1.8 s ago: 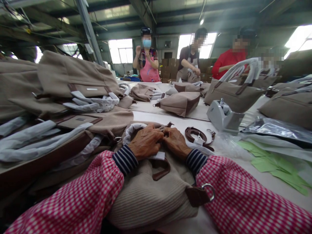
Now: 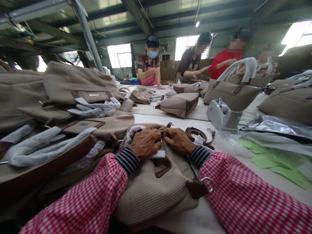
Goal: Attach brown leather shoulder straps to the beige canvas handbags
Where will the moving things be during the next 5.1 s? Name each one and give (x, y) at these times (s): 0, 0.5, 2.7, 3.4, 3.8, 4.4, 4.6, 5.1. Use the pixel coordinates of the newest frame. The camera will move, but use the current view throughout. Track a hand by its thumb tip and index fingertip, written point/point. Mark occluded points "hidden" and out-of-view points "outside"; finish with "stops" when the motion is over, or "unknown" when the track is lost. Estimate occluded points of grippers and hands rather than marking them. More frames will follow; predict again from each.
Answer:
green paper tag: hidden hidden (261, 154) (167, 145) hidden hidden hidden hidden
left hand: (159, 143)/(160, 144) (162, 142)/(162, 145) (168, 148)/(166, 153) (166, 146)/(162, 152) (167, 147)/(165, 152) (165, 143)/(162, 150) (165, 144)/(161, 152) (164, 144)/(156, 152)
right hand: (166, 138)/(165, 139) (171, 148)/(171, 150) (265, 160)/(270, 170) (166, 140)/(166, 142) (165, 139)/(163, 139) (159, 137)/(159, 140) (161, 140)/(160, 141) (167, 142)/(163, 141)

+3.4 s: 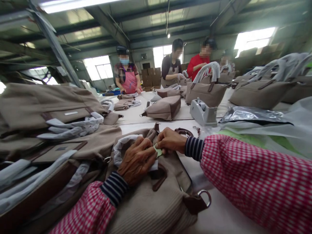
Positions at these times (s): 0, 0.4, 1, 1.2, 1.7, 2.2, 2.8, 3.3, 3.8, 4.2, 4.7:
beige canvas handbag: (154, 189) (155, 188) (152, 185) (150, 184) (152, 189) (151, 190) (151, 207) (152, 199) (150, 187) (149, 180) (151, 182)
left hand: (157, 153)/(154, 160) (158, 154)/(157, 159) (155, 150)/(154, 158) (155, 151)/(152, 160) (154, 151)/(147, 162) (153, 151)/(145, 161) (160, 158)/(151, 169) (153, 150)/(158, 149) (150, 150)/(154, 137) (151, 146)/(151, 149) (153, 146)/(152, 148)
right hand: (156, 147)/(156, 148) (155, 145)/(154, 146) (149, 145)/(150, 148) (151, 147)/(151, 149) (157, 148)/(153, 148) (161, 157)/(155, 159) (162, 170)/(163, 167) (160, 162)/(159, 163) (153, 147)/(152, 146) (155, 151)/(153, 148) (219, 136)/(223, 138)

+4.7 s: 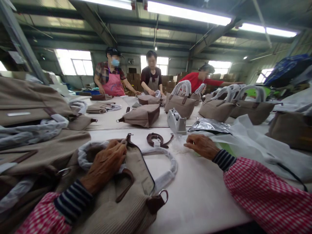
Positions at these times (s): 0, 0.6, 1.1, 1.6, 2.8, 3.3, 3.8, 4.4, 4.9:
coiled brown leather strap: (156, 140) (156, 140) (156, 140) (156, 140) (156, 140) (152, 138) (147, 134) stops
right hand: (186, 143)/(189, 145) (188, 147)/(193, 152) (192, 158)/(199, 166) (185, 154)/(190, 158) (168, 136)/(168, 139) (162, 143)/(161, 144) (148, 136)/(149, 137) (173, 140)/(172, 142) (171, 142)/(172, 144)

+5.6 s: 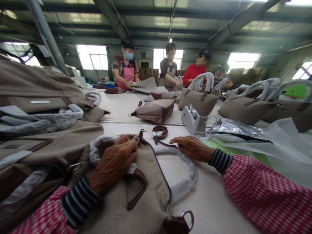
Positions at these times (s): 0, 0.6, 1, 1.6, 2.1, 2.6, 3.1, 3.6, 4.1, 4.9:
beige canvas handbag: (127, 196) (127, 198) (129, 205) (127, 206) (129, 204) stops
left hand: (134, 151)/(134, 154) (133, 150)/(133, 152) (132, 149)/(132, 151) (132, 147)/(132, 150) (132, 147)/(132, 150) (131, 147)/(131, 150) (129, 150)/(132, 151) (127, 152)/(131, 151) (135, 152)/(139, 147) (138, 150)/(140, 152)
right hand: (179, 148)/(170, 145) (175, 140)/(171, 134) (155, 162)/(152, 165) (142, 156)/(144, 161) (143, 155)/(142, 160) (142, 155)/(143, 160) (139, 154)/(140, 159) (135, 155)/(132, 152) (136, 149)/(135, 154) (152, 141)/(155, 145)

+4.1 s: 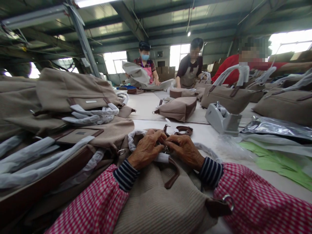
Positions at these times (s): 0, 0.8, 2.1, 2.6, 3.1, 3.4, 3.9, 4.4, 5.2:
beige canvas handbag: (161, 189) (162, 188) (162, 188) (162, 187) (163, 187) (163, 188) (162, 187) (163, 185) (156, 196)
coiled brown leather strap: (184, 131) (184, 131) (184, 131) (184, 131) (184, 131) (184, 131) (184, 131) (182, 130) (177, 149)
left hand: (164, 145)/(167, 141) (167, 143)/(168, 145) (167, 141)/(166, 146) (166, 139)/(165, 144) (166, 140)/(165, 144) (164, 138)/(163, 143) (163, 139)/(164, 141) (171, 169)/(172, 163) (149, 170)/(157, 168)
right hand: (165, 143)/(164, 147) (181, 136)/(184, 140) (165, 137)/(171, 144) (165, 134)/(169, 142) (165, 135)/(170, 145) (165, 134)/(169, 144) (165, 134)/(169, 142) (190, 136)/(183, 135) (173, 159)/(176, 155)

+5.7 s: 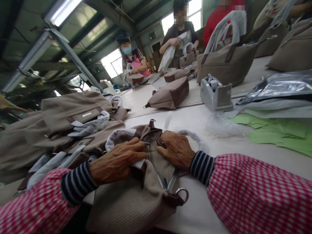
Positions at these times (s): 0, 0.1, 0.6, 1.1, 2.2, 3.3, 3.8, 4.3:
beige canvas handbag: (139, 185) (137, 185) (136, 184) (133, 184) (133, 187) (143, 174) (137, 168) (119, 114)
left hand: (128, 164)/(142, 167) (126, 166)/(143, 167) (131, 164)/(141, 163) (139, 154)/(139, 156) (141, 145)/(140, 150) (151, 144)/(151, 136) (107, 180)/(110, 165) (91, 123)/(88, 114)
right hand: (159, 147)/(163, 144) (159, 147)/(163, 144) (159, 148)/(164, 145) (162, 153)/(165, 153) (150, 167)/(151, 168) (182, 158)/(189, 157) (167, 168)/(178, 175) unknown

